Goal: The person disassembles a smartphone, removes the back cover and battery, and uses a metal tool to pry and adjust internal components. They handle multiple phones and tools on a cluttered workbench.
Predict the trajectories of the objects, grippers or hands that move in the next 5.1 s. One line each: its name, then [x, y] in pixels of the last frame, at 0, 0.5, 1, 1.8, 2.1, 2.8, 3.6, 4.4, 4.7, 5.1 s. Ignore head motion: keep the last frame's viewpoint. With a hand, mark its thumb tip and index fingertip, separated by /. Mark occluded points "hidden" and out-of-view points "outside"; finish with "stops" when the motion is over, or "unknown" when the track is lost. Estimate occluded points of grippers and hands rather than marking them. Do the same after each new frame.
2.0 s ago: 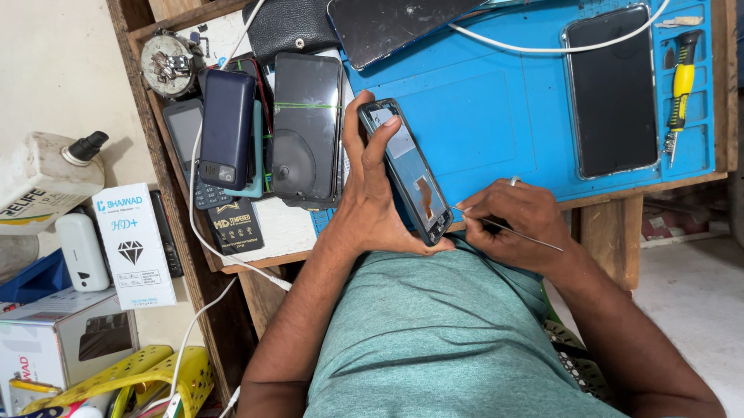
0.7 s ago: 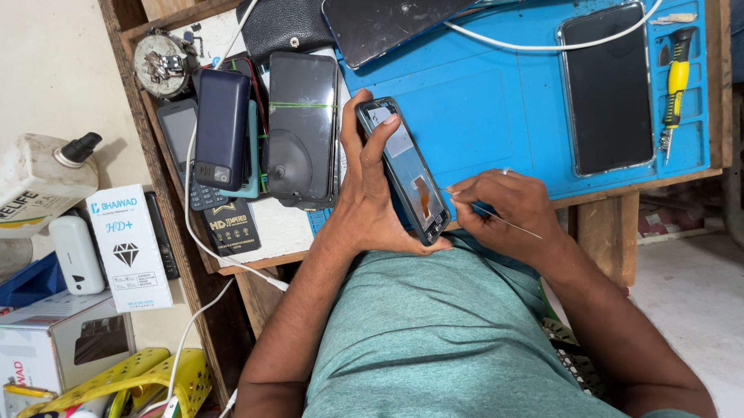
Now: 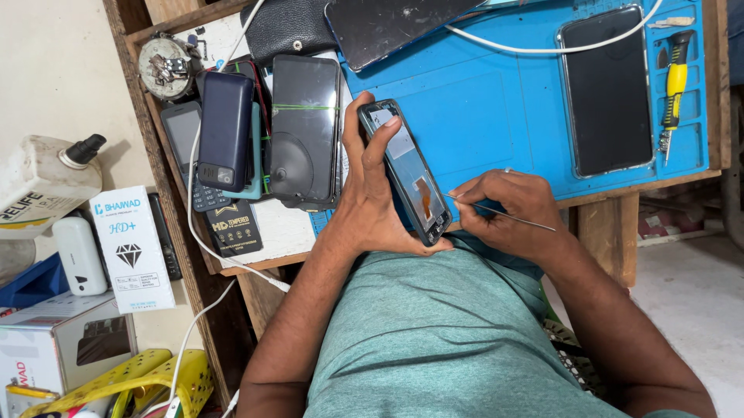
thin metal pry tool: [503, 214] [505, 213] [493, 208] [455, 105] [452, 104] [454, 102] [472, 140] [508, 197] [483, 125] [459, 96]
left hand: [452, 253]/[394, 122] [450, 254]/[394, 122] [451, 255]/[392, 122] [447, 253]/[379, 118] stops
right hand: [456, 206]/[467, 201] [457, 205]/[468, 202] [449, 190]/[456, 189] [417, 107]/[421, 103] [414, 105]/[418, 103] [414, 109]/[422, 106] [433, 145]/[438, 144] [457, 194]/[464, 191] [434, 126]/[438, 118] [414, 102]/[419, 100]

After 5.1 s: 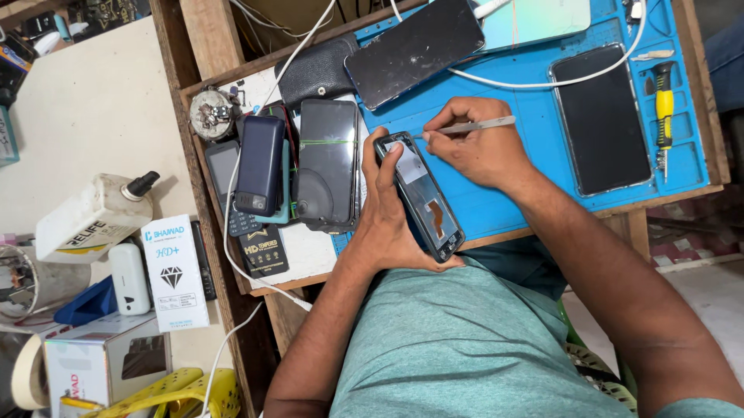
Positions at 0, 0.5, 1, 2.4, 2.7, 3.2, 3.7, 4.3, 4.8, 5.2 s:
thin metal pry tool: [466, 128] [463, 127] [470, 143] [518, 210] [510, 211] [511, 212] [512, 214] [515, 215] [516, 220] [521, 233]
right hand: [426, 134]/[430, 133] [426, 134]/[430, 134] [434, 151]/[438, 149] [470, 208]/[471, 204] [463, 210]/[464, 206] [466, 211]/[467, 208] [467, 212]/[469, 211] [471, 213]/[471, 210] [471, 219]/[476, 219] [477, 231]/[482, 231]

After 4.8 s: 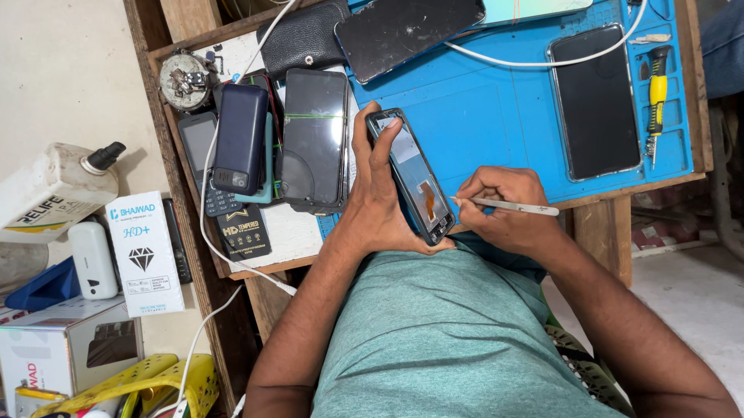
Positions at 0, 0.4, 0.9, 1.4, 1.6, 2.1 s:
opened black smartphone with orange flex cable: [412, 176] [411, 176] [411, 176] [395, 173] [394, 171] [454, 184]
thin metal pry tool: [505, 204] [509, 217] [521, 220] [486, 247] [458, 261] hidden
left hand: [454, 254]/[396, 124] [453, 254]/[397, 124] [453, 258]/[394, 128] [459, 230]/[376, 196] [450, 223]/[379, 187] [431, 242]/[396, 174]
right hand: [460, 202]/[465, 202] [465, 214]/[470, 215] [471, 215]/[475, 214] [431, 262]/[453, 207] [410, 231]/[422, 209] [501, 209]/[494, 201]

